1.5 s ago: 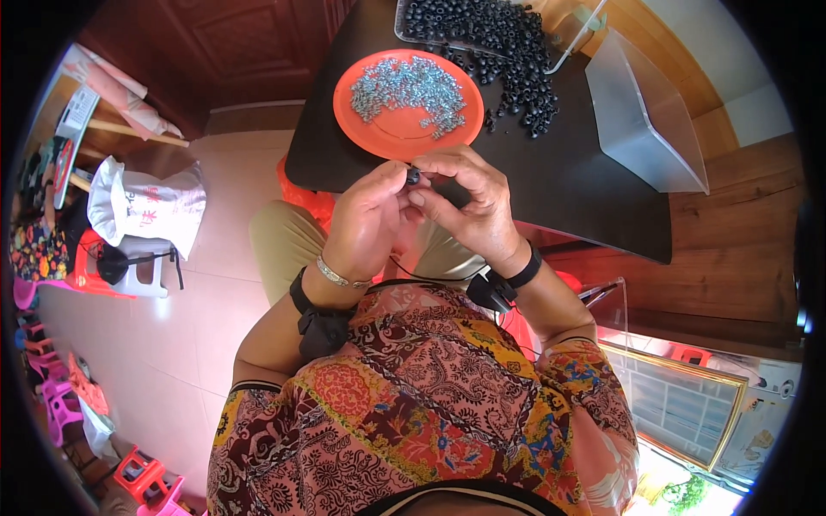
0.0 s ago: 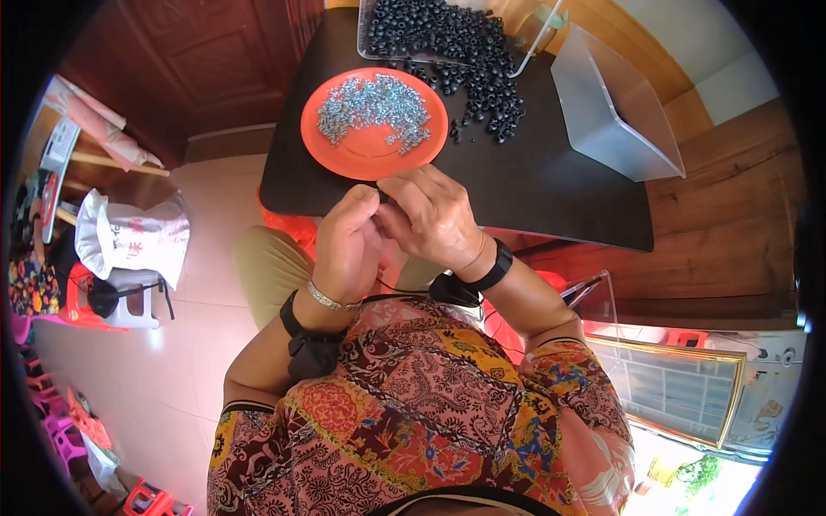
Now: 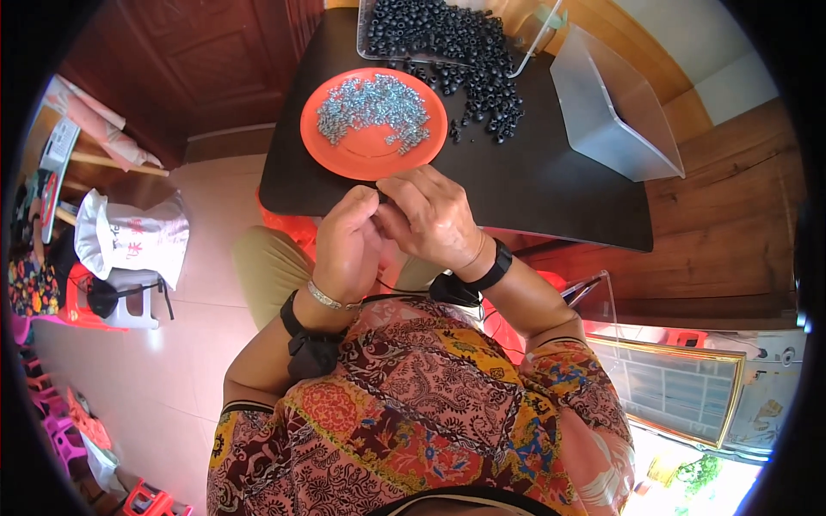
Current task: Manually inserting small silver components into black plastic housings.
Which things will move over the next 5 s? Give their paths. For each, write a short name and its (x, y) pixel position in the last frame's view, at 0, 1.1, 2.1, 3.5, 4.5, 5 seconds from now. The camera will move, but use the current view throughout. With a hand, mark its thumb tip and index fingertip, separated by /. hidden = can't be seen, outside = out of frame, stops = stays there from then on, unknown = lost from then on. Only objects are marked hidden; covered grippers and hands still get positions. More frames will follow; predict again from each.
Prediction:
black plastic housing: hidden hidden (390, 194) hidden (365, 193) (367, 189)
left hand: (364, 196)/(385, 207) (358, 192)/(383, 194) (372, 189)/(400, 183) unknown
right hand: (388, 207)/(387, 187) (480, 118)/(481, 107) (397, 206)/(383, 181) (406, 125)/(403, 114) (381, 128)/(373, 121) (382, 118)/(383, 120)

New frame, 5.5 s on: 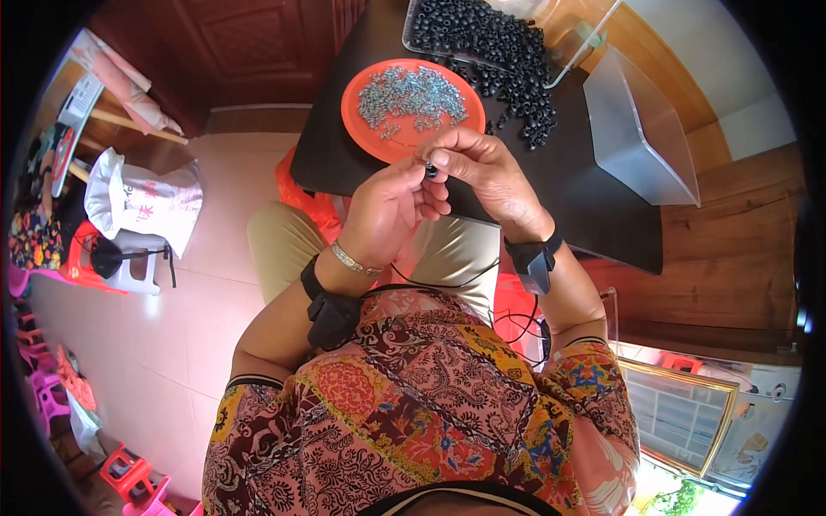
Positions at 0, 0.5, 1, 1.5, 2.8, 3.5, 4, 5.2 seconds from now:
black plastic housing: (431, 172) (427, 184) (429, 188) (433, 187) hidden (424, 187) (430, 186) (421, 189)
small silver component: (427, 163) (428, 180) (431, 185) (433, 186) hidden (424, 185) (430, 184) hidden
black plastic cap: hidden hidden hidden hidden (489, 132) (469, 165) (445, 167) (425, 187)
left hand: (418, 164)/(440, 173) (412, 173)/(434, 184) (415, 176)/(434, 191) (419, 178)/(434, 191) unknown
right hand: (437, 155)/(428, 162) (439, 174)/(431, 178) (439, 179)/(432, 181) (446, 176)/(437, 183) (493, 139)/(501, 137) (478, 165)/(463, 157) (453, 165)/(443, 155) (419, 204)/(432, 178)

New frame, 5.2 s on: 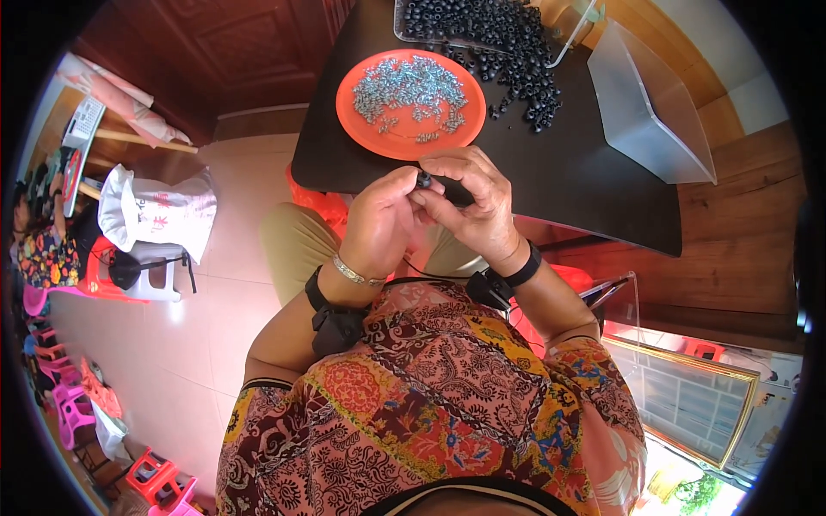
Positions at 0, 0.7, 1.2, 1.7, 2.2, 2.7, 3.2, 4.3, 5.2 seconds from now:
orange plate of silver components: (410, 104) (410, 104) (410, 104) (410, 104) (397, 102) (390, 96) stops
black plastic housing: (422, 181) (419, 182) (464, 139) hidden hidden hidden hidden hidden hidden
black plastic cap: (426, 178) (422, 181) (466, 138) hidden hidden hidden hidden hidden hidden
black plastic housing: hidden hidden hidden hidden (516, 87) (498, 94) (422, 172) (403, 146) (350, 148)
left hand: (401, 172)/(429, 176) (409, 171)/(433, 173) (397, 168)/(429, 173) (383, 157)/(403, 144) (349, 147)/(371, 134) (364, 160)/(388, 147) (402, 163)/(429, 158) (386, 142)/(415, 142) (337, 145)/(356, 154)
right hand: (421, 196)/(430, 169) (416, 191)/(427, 170) (464, 148)/(473, 130) (605, 58)/(609, 49) (519, 91)/(512, 83) (502, 108)/(493, 78) (427, 185)/(421, 150) (409, 154)/(410, 139) (425, 119)/(419, 113)

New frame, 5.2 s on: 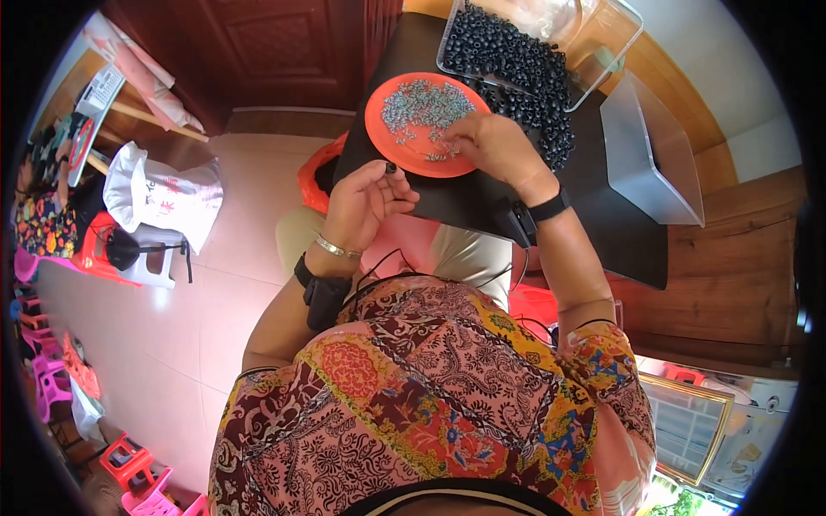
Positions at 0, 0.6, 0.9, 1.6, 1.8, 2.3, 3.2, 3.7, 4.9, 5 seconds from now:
black plastic housing: (390, 168) (392, 170) (396, 169) (395, 170) (400, 171) (403, 186) (403, 174) (409, 177) (436, 171) (435, 174)
small silver component: hidden hidden hidden hidden (420, 129) (414, 144) (403, 173) (409, 175) (436, 170) hidden
black plastic cap: hidden hidden hidden hidden hidden hidden (525, 136) (510, 128) (449, 162) (440, 167)
left hand: (378, 163)/(395, 175) (381, 166)/(397, 177) (383, 166)/(400, 176) (382, 165)/(399, 177) (387, 166)/(406, 176) (397, 176)/(424, 179) (392, 170)/(409, 182) (397, 170)/(414, 183) (419, 164)/(442, 177) (418, 166)/(441, 177)
right hand: (457, 150)/(452, 143) (434, 146)/(432, 139) (436, 148)/(432, 143) (434, 149)/(433, 145) (432, 145)/(427, 137) (420, 186)/(422, 177) (530, 141)/(530, 135) (516, 127)/(506, 122) (456, 166)/(452, 158) (448, 173)/(444, 168)

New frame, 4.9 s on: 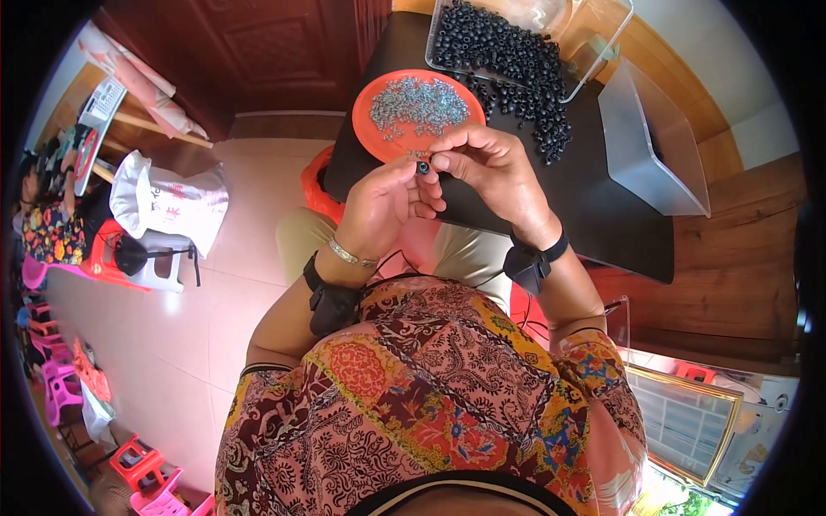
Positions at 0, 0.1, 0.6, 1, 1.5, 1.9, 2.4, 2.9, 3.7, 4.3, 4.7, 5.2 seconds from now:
black plastic cap: (432, 157) (424, 163) (420, 166) (424, 168) (426, 172) (427, 174) (426, 174) (430, 175) (445, 171) (427, 178) stops
right hand: (439, 161)/(434, 153) (432, 169)/(428, 164) (429, 171)/(428, 163) (429, 184)/(425, 161) (435, 177)/(429, 164) (438, 177)/(427, 167) (436, 177)/(427, 168) (440, 178)/(430, 168) (451, 176)/(446, 162) (434, 186)/(434, 171) stops

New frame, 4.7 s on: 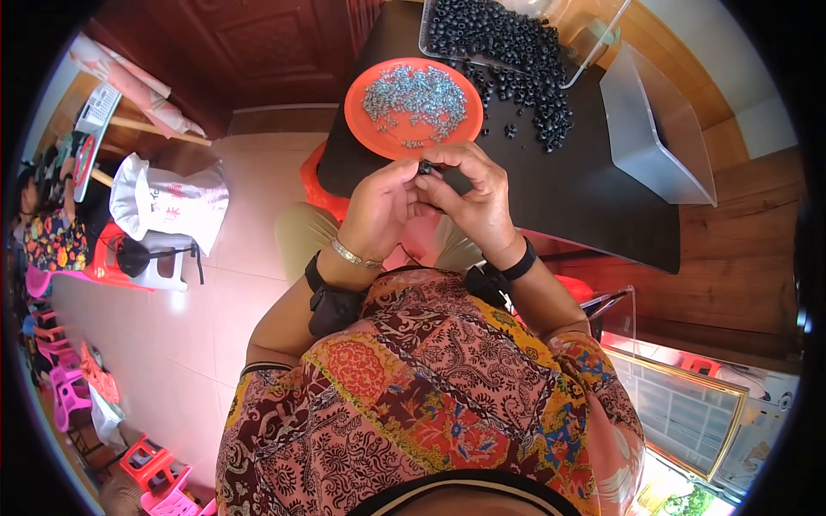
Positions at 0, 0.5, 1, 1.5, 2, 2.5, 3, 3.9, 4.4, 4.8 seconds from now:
black plastic housing: (423, 168) (426, 167) (420, 169) (410, 171) (422, 172) (425, 177) (430, 176) (429, 177) (680, 96) hidden
black plastic cap: (427, 165) (428, 166) (423, 168) (411, 170) (425, 170) (428, 175) (432, 175) (432, 176) (680, 96) hidden
left hand: (407, 161)/(430, 165) (410, 158)/(436, 162) (405, 164)/(427, 168) (398, 165)/(415, 173) (411, 161)/(437, 166) (411, 168)/(433, 169) (416, 166)/(446, 166) (416, 167)/(446, 170) (402, 163)/(429, 171) (402, 166)/(424, 177)
right hand: (425, 182)/(429, 157) (426, 177)/(432, 157) (422, 179)/(425, 158) (414, 183)/(416, 167) (423, 181)/(425, 160) (422, 190)/(425, 163) (424, 190)/(429, 160) (425, 187)/(432, 164) (673, 81)/(678, 74) (527, 88)/(525, 79)

